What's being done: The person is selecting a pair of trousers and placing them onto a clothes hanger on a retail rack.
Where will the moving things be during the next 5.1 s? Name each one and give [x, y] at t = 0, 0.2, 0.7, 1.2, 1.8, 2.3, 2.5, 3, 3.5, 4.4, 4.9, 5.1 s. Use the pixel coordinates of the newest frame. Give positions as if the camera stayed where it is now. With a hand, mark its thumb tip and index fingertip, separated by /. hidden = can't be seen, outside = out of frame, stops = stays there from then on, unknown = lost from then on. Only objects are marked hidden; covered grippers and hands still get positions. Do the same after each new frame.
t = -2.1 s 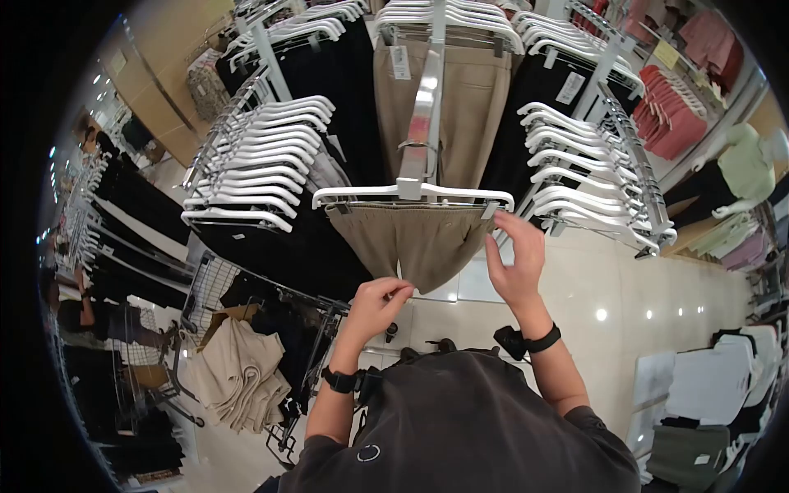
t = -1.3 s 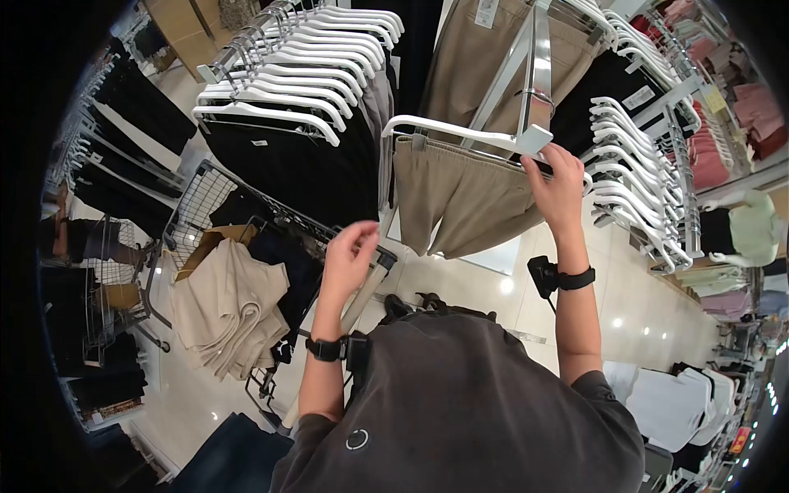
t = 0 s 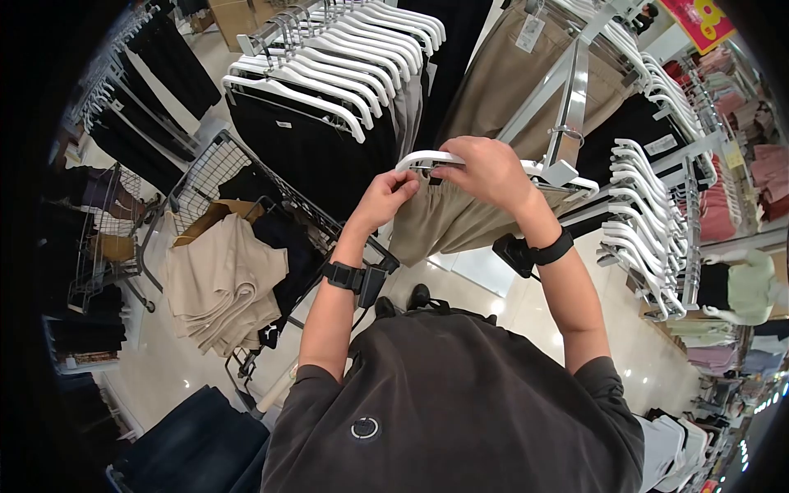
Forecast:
white clip hanger: [503, 165] [502, 163] [502, 162] [514, 163] [518, 163] [515, 162] [513, 161] [507, 158] [509, 163] [553, 174] stops
khaki trousers: [462, 216] [461, 216] [466, 214] [477, 213] [477, 219] [478, 214] [476, 214] [477, 220] [501, 215] [531, 227] [539, 227] [542, 232]
left hand: [418, 184]/[419, 189] [413, 179]/[414, 179] [414, 177]/[411, 173] [425, 184]/[426, 184] [432, 187]/[426, 183] [425, 180]/[423, 179] [424, 179]/[420, 176] [415, 158]/[412, 151] [537, 219]/[547, 214] [588, 221]/[585, 204] stops
right hand: [438, 173]/[450, 157] [437, 168]/[450, 155] [442, 167]/[452, 156] [449, 170]/[458, 158] [451, 168]/[460, 157] [449, 164]/[460, 154] [449, 164]/[459, 154] [457, 195]/[459, 150] [567, 236]/[578, 230] [553, 220]/[565, 220] [567, 221]/[570, 221] [575, 227]/[574, 226]

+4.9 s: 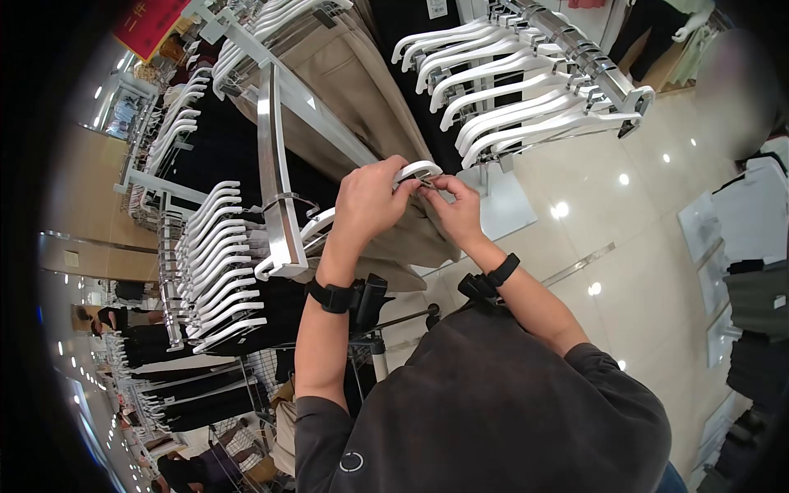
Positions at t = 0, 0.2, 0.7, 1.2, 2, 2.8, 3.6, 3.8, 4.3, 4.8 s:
white clip hanger: [345, 206] [347, 206] [347, 205] [336, 216] [334, 216] [339, 213] [336, 222] [336, 223] [335, 218] [334, 215]
khaki trousers: [398, 238] [403, 239] [406, 243] [390, 248] [397, 254] [370, 252] [366, 265] [368, 266] [368, 263] [361, 260]
left hand: [415, 182]/[403, 172] [415, 182]/[402, 175] [417, 183]/[406, 173] [413, 187]/[403, 177] [416, 182]/[400, 181] [284, 294]/[255, 290] [291, 276]/[282, 267] [292, 274]/[283, 268] [293, 269]/[282, 259] [288, 251]/[256, 255]
right hand: [425, 190]/[430, 183] [434, 186]/[436, 183] [436, 178]/[431, 178] [429, 192]/[440, 198] [442, 180]/[442, 177] [437, 175]/[433, 157] [427, 191]/[425, 177] [428, 191]/[425, 178] [420, 191]/[417, 177] [420, 194]/[417, 181]

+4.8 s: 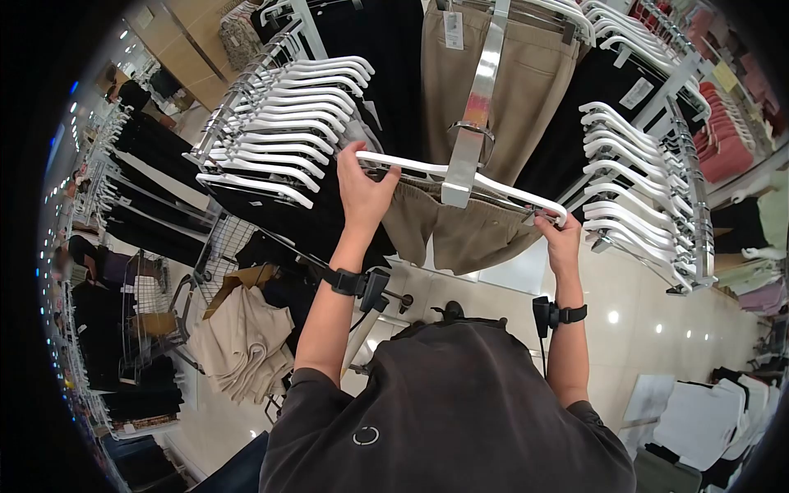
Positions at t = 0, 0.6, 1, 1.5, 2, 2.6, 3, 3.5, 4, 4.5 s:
white clip hanger: [464, 176] [469, 178] [464, 178] [463, 176] [461, 173] [468, 163] [473, 120] [475, 125] [478, 127] [481, 130]
khaki trousers: [454, 228] [461, 229] [455, 232] [456, 233] [452, 230] [458, 219] [466, 182] [465, 174] [469, 184] [483, 196]
left hand: [396, 168]/[364, 145] [393, 170]/[373, 150] [386, 173]/[370, 153] [374, 182]/[345, 147] [370, 185]/[366, 171] [371, 156]/[375, 160] [386, 113]/[389, 120] [385, 130]/[377, 107] [528, 174]/[530, 148] [551, 168]/[543, 159]
right hand: [534, 219]/[538, 208] [540, 219]/[544, 208] [538, 216]/[541, 204] [542, 224]/[553, 204] [540, 217]/[546, 214] [548, 192]/[544, 187] [547, 152]/[540, 156] [552, 153]/[550, 152] [548, 170]/[554, 169] [551, 174]/[549, 176]

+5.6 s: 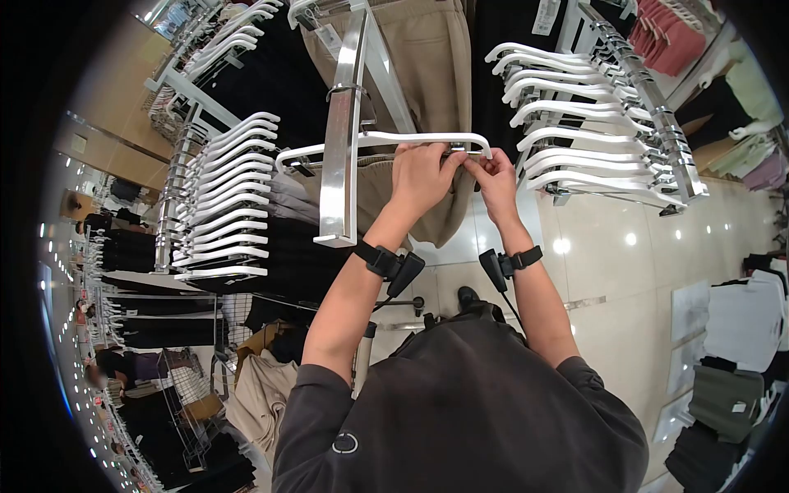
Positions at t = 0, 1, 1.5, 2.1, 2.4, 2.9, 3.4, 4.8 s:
left hand: [462, 157]/[449, 154] [474, 157]/[467, 161] [473, 161]/[457, 156] [362, 191]/[345, 169] [303, 185]/[281, 172] [403, 185]/[398, 162] [471, 158]/[469, 154] [468, 151]/[458, 146]
right hand: [465, 162]/[476, 158] [487, 168]/[484, 165] [477, 162]/[474, 153] [468, 191]/[484, 178] [475, 174]/[488, 172] [473, 170]/[488, 168] [482, 167]/[485, 170] [485, 158]/[484, 150]

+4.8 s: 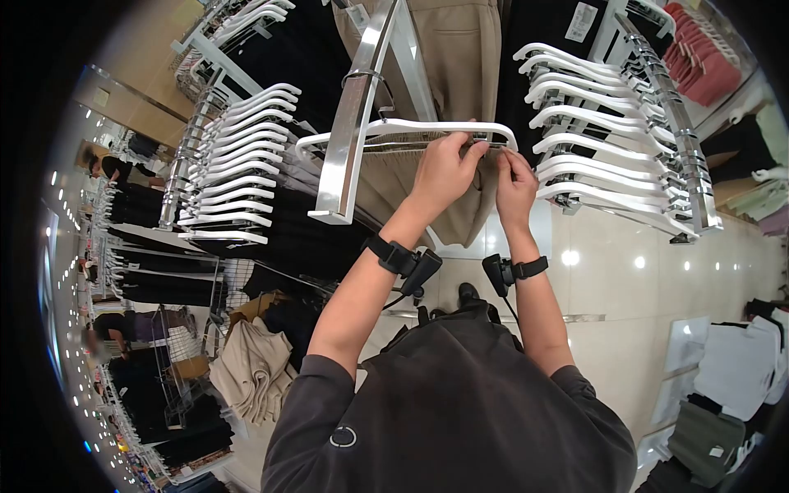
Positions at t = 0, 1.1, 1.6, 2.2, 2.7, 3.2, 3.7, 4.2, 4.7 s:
white clip hanger: [399, 126] [392, 123] [396, 121] [398, 124] [391, 123] [395, 121] [365, 134] [356, 136] [357, 135]
khaki trousers: [417, 191] [404, 187] [416, 183] [413, 181] [399, 180] [389, 188] [369, 208] stops
left hand: [483, 146]/[474, 140] [369, 184]/[367, 175] [484, 144]/[483, 135] [481, 134]/[479, 133] [471, 143]/[464, 130] [310, 173]/[315, 163] [321, 178]/[329, 177] [319, 181]/[318, 181] [325, 186]/[317, 187]
right hand: [500, 156]/[500, 148] [496, 167]/[512, 157] [487, 150]/[499, 153] [498, 151]/[501, 150] [502, 145]/[502, 142] [361, 211]/[352, 186] [306, 169]/[318, 154] [306, 173]/[323, 160] [307, 173]/[325, 162]

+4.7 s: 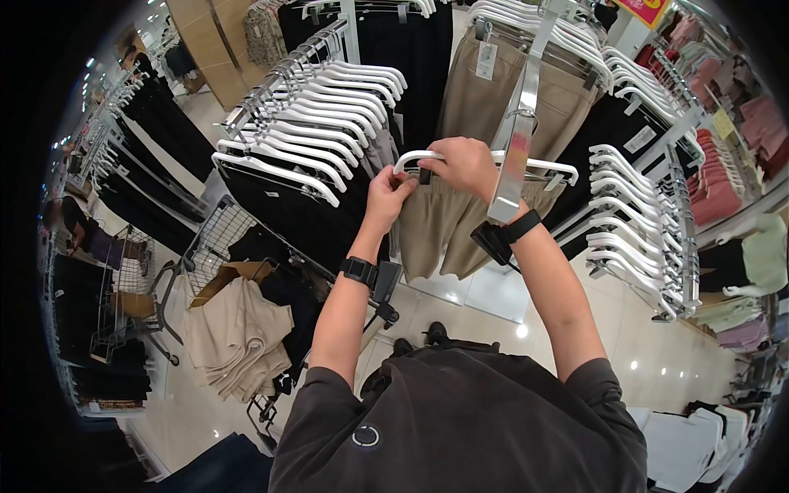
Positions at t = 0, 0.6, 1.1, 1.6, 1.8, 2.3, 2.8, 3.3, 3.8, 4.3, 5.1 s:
white clip hanger: [488, 155] [491, 158] [506, 157] [506, 157] [497, 157] [493, 155] [486, 153] [489, 153] [493, 153] [498, 158] [490, 154]
khaki trousers: [461, 219] [461, 223] [477, 223] [476, 224] [466, 220] [484, 209] [482, 201] [476, 210] [483, 213] [475, 217] [463, 213]
left hand: [416, 182]/[408, 178] [418, 180]/[405, 180] [420, 185]/[414, 180] [418, 180]/[413, 179] [412, 181]/[405, 179] [409, 166]/[403, 163] [410, 161]/[403, 156] [410, 162]/[404, 157] [411, 167]/[402, 161] [406, 170]/[417, 171] [412, 174]/[415, 173]
right hand: [424, 162]/[438, 161] [428, 161]/[443, 159] [431, 163]/[446, 163] [432, 163]/[446, 161] [428, 162]/[442, 159] [431, 162]/[437, 136] [472, 222]/[471, 211] [484, 199]/[492, 180] [493, 190]/[500, 190] [454, 190]/[455, 168] [431, 168]/[441, 156]

